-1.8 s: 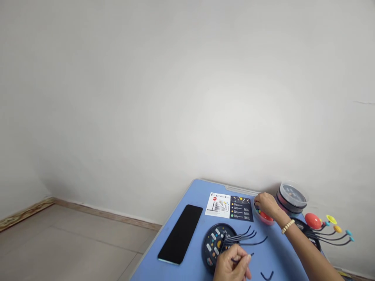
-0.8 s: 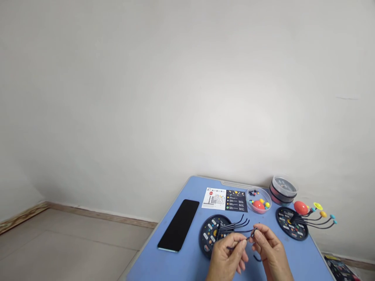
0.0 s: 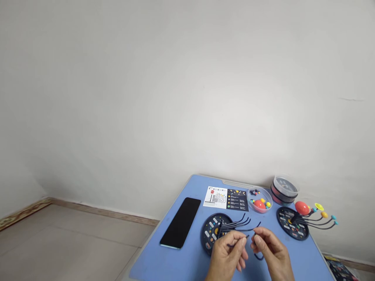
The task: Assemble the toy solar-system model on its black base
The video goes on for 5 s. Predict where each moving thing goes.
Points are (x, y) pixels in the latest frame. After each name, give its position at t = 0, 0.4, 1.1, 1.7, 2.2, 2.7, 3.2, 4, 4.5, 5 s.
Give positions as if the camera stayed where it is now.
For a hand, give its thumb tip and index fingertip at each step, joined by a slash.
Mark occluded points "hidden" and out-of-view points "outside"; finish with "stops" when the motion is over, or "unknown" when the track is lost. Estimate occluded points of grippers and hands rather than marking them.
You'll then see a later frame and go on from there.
longer curved black rod: (243, 240) (242, 237) (247, 243) (254, 240) (253, 239) (258, 245) (267, 248) (261, 241) (256, 241) (266, 239)
small black rod connector: (254, 237) hidden hidden hidden hidden hidden hidden (248, 239) stops
left hand: (247, 237)/(247, 243) (248, 234)/(248, 238) (252, 241)/(247, 243) (255, 239)/(252, 240) (244, 233)/(249, 236) (249, 238)/(256, 243) (230, 267)/(241, 266) (252, 250)/(248, 237) (251, 244)/(246, 241) (254, 242)/(248, 239)
right hand: (257, 237)/(254, 232) (244, 251)/(243, 248) (255, 241)/(250, 250) (263, 236)/(263, 232) (263, 238)/(263, 233) (265, 245)/(258, 236) (262, 250)/(261, 247) (256, 242)/(254, 239) (252, 242)/(252, 241) (261, 238)/(259, 239)

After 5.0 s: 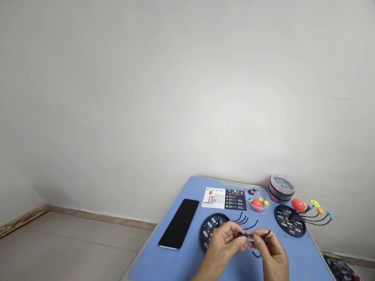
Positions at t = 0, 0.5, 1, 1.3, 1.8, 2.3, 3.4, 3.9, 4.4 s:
longer curved black rod: (261, 236) (259, 237) (258, 239) (256, 238) (243, 221) (234, 217) stops
small black rod connector: (243, 235) (241, 237) (240, 238) (239, 236) (229, 223) (223, 220) (224, 220) (223, 219) (220, 220)
left hand: (250, 239)/(244, 236) (247, 243)/(241, 239) (247, 241)/(242, 240) (247, 240)/(242, 239) (227, 224)/(230, 216) (220, 218)/(224, 218) (221, 221)/(222, 218) (220, 221)/(223, 222) (218, 223)/(222, 217)
right hand: (256, 235)/(255, 236) (254, 237)/(252, 239) (252, 239)/(251, 240) (250, 238)/(249, 240) (239, 222)/(238, 221) (229, 217)/(230, 217) (228, 217)/(228, 213) (228, 218)/(229, 211) (223, 219)/(227, 212)

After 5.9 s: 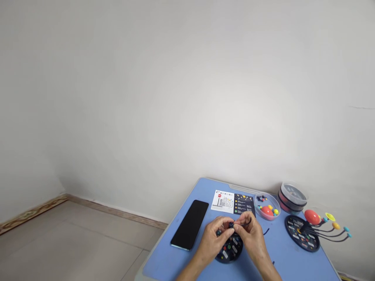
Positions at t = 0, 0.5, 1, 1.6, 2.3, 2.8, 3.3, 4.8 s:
left hand: (232, 228)/(235, 225) (230, 227)/(234, 226) (228, 232)/(231, 233) (235, 231)/(236, 229) (235, 230)/(235, 224) (224, 225)/(230, 225) (224, 225)/(231, 224) (249, 263)/(246, 258)
right hand: (233, 223)/(239, 223) (234, 226)/(238, 220) (254, 227)/(251, 220) (268, 236)/(266, 223) (273, 257)/(269, 254) (263, 198)/(264, 199) (258, 200)/(259, 195) (273, 266)/(266, 266)

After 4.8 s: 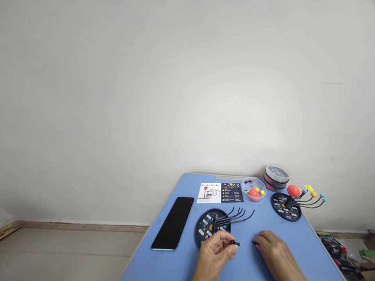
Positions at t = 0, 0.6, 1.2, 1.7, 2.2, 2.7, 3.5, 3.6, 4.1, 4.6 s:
short curved black rod: (255, 243) (254, 243) (254, 238) (252, 233) (246, 235) (243, 239) (243, 233) (243, 235) (244, 237) (243, 239)
small black rod connector: (235, 243) (234, 238) (238, 237) (238, 235) (239, 235) (234, 232) (235, 232) (236, 233) (238, 235) (237, 237)
left hand: (237, 248)/(234, 244) (235, 239)/(235, 234) (238, 237)/(239, 234) (238, 236)/(237, 233) (237, 233)/(237, 231) (233, 229)/(232, 227) (234, 230)/(234, 230) (234, 231)/(234, 229) (235, 232)/(235, 231) (234, 235)/(235, 233)
right hand: (262, 243)/(255, 245) (255, 245)/(254, 236) (255, 236)/(254, 234) (253, 230)/(253, 225) (245, 238)/(245, 240) (246, 240)/(246, 245) (244, 236)/(245, 238) (245, 237)/(246, 239) (243, 241)/(245, 242) (243, 241)/(243, 244)

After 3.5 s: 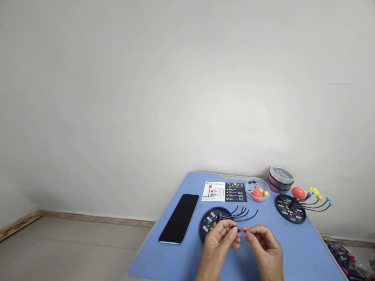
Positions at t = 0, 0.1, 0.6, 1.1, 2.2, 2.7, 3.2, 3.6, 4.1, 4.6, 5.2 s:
short curved black rod: (246, 232) (246, 233) (247, 235) (245, 237) (229, 212) (229, 212) (229, 212) (228, 213) stops
small black rod connector: (238, 230) (239, 231) (241, 233) (240, 235) (222, 212) (223, 212) (222, 212) (222, 213) (220, 218) hidden hidden
left hand: (237, 228)/(237, 227) (238, 228)/(237, 227) (238, 230)/(238, 229) (238, 233)/(238, 231) (224, 213)/(222, 212) (223, 214)/(222, 213) (222, 214)/(222, 214) (221, 215)/(222, 214) (220, 221)/(220, 221) (221, 223)/(220, 214) (215, 216)/(216, 212)
right hand: (247, 235)/(248, 236) (248, 235)/(249, 237) (246, 239)/(248, 241) (246, 239)/(246, 243) (234, 210)/(226, 208) (234, 210)/(225, 205) (234, 211)/(226, 206) (233, 211)/(224, 207) (242, 206)/(235, 200) (255, 177)/(252, 181) (247, 190)/(247, 186)

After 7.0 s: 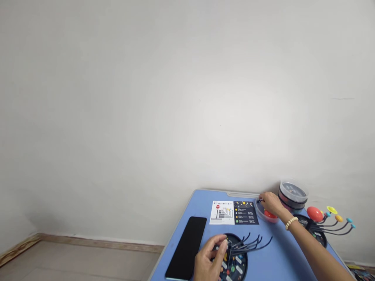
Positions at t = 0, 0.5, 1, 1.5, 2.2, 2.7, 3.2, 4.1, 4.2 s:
small black peg: hidden hidden hidden (262, 198) (232, 233) (237, 253) (243, 264) (243, 254) (243, 254)
left hand: (226, 240)/(227, 240) (227, 240)/(227, 242) (226, 240)/(227, 242) (223, 239)/(225, 241) (232, 240)/(236, 228) (238, 260)/(241, 250) (249, 269)/(249, 270) (252, 256)/(246, 263) (253, 255)/(246, 261)

